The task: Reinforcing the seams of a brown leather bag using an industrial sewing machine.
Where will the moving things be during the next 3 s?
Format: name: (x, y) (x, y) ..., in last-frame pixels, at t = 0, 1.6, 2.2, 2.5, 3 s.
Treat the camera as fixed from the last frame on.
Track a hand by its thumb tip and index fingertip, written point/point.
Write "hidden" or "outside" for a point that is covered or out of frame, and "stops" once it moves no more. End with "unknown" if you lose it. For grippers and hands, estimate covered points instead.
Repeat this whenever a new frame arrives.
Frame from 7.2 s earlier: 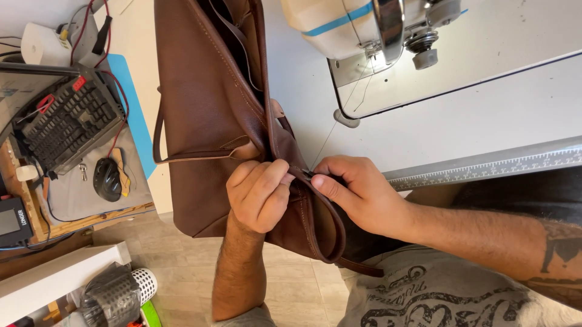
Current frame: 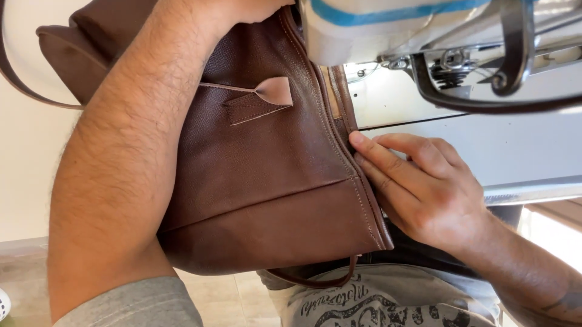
brown leather bag: (241, 145) (258, 105) (177, 90) (169, 88) (169, 84)
right hand: (375, 179)/(363, 158) (356, 161)/(351, 122) (351, 175)/(344, 113) (348, 172)/(350, 112) (342, 172)/(349, 109)

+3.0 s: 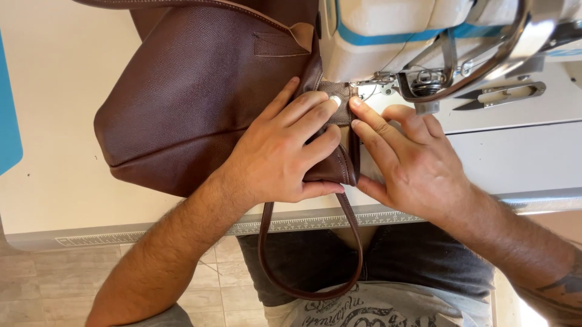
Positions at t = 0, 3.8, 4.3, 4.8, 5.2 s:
brown leather bag: (218, 91) (237, 109) (224, 111) (214, 99) (218, 94)

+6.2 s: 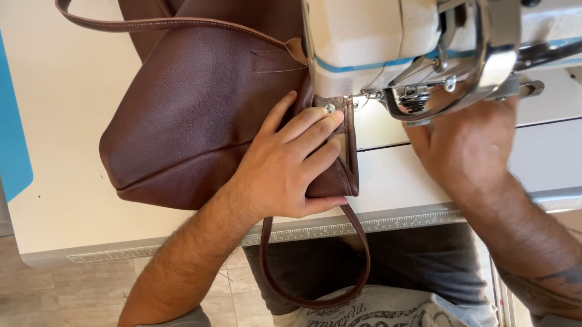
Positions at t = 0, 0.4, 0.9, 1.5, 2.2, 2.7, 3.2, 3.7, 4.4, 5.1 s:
brown leather bag: (223, 102) (221, 103) (220, 101) (221, 99) (221, 94) (221, 95) (215, 95) stops
left hand: (352, 200)/(337, 144) (350, 201)/(335, 145) (347, 200)/(333, 144) (348, 197)/(334, 140) (347, 193)/(334, 136) (349, 191)/(332, 135) (346, 188)/(327, 137) (346, 187)/(324, 136) (343, 182)/(324, 133) (344, 182)/(324, 133)
right hand: (397, 110)/(434, 115) (361, 150)/(353, 122) (362, 145)/(355, 122) (364, 144)/(355, 119) (367, 143)/(355, 115) (370, 142)/(356, 114) (367, 143)/(358, 120) (366, 144)/(355, 118) (408, 129)/(396, 118) (408, 130)/(400, 118)

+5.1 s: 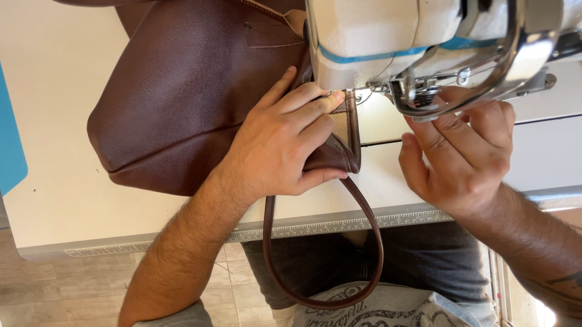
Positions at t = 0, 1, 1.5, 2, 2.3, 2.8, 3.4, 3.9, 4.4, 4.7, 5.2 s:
left hand: (346, 177)/(326, 127) (355, 177)/(330, 129) (355, 173)/(330, 124) (356, 168)/(327, 123) (357, 171)/(328, 125) (358, 169)/(330, 123) (361, 167)/(330, 120) (362, 164)/(329, 121) (362, 162)/(327, 121) (359, 160)/(324, 117) (354, 158)/(321, 115)
right hand: (413, 124)/(406, 111) (409, 126)/(403, 106) (410, 126)/(406, 106) (403, 127)/(407, 108) (413, 126)/(412, 114) (431, 127)/(430, 114) (431, 125)/(440, 111) (429, 127)/(441, 111) (433, 125)/(441, 109) (436, 125)/(443, 111) (433, 129)/(441, 114)

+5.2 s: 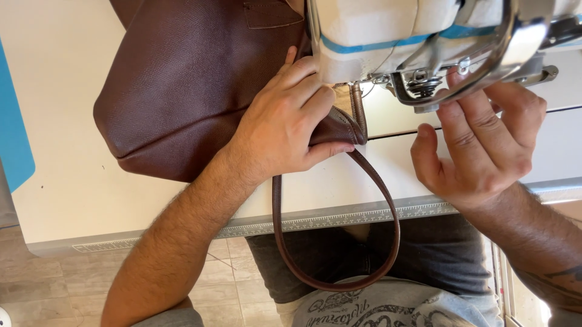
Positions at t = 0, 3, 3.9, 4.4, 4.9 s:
brown leather bag: (209, 68) (161, 156) (162, 177) (167, 158) (169, 157)
metal thread snips: (537, 75) (537, 75) (316, 170) (372, 191) (320, 150)
left hand: (356, 151)/(322, 108) (295, 187)/(298, 174) (297, 171)/(302, 161) (277, 131)/(296, 126) (279, 119)/(286, 133)
right hand: (434, 120)/(441, 104) (524, 148)/(527, 112) (307, 181)/(320, 167) (355, 191)/(368, 179) (314, 156)/(336, 152)

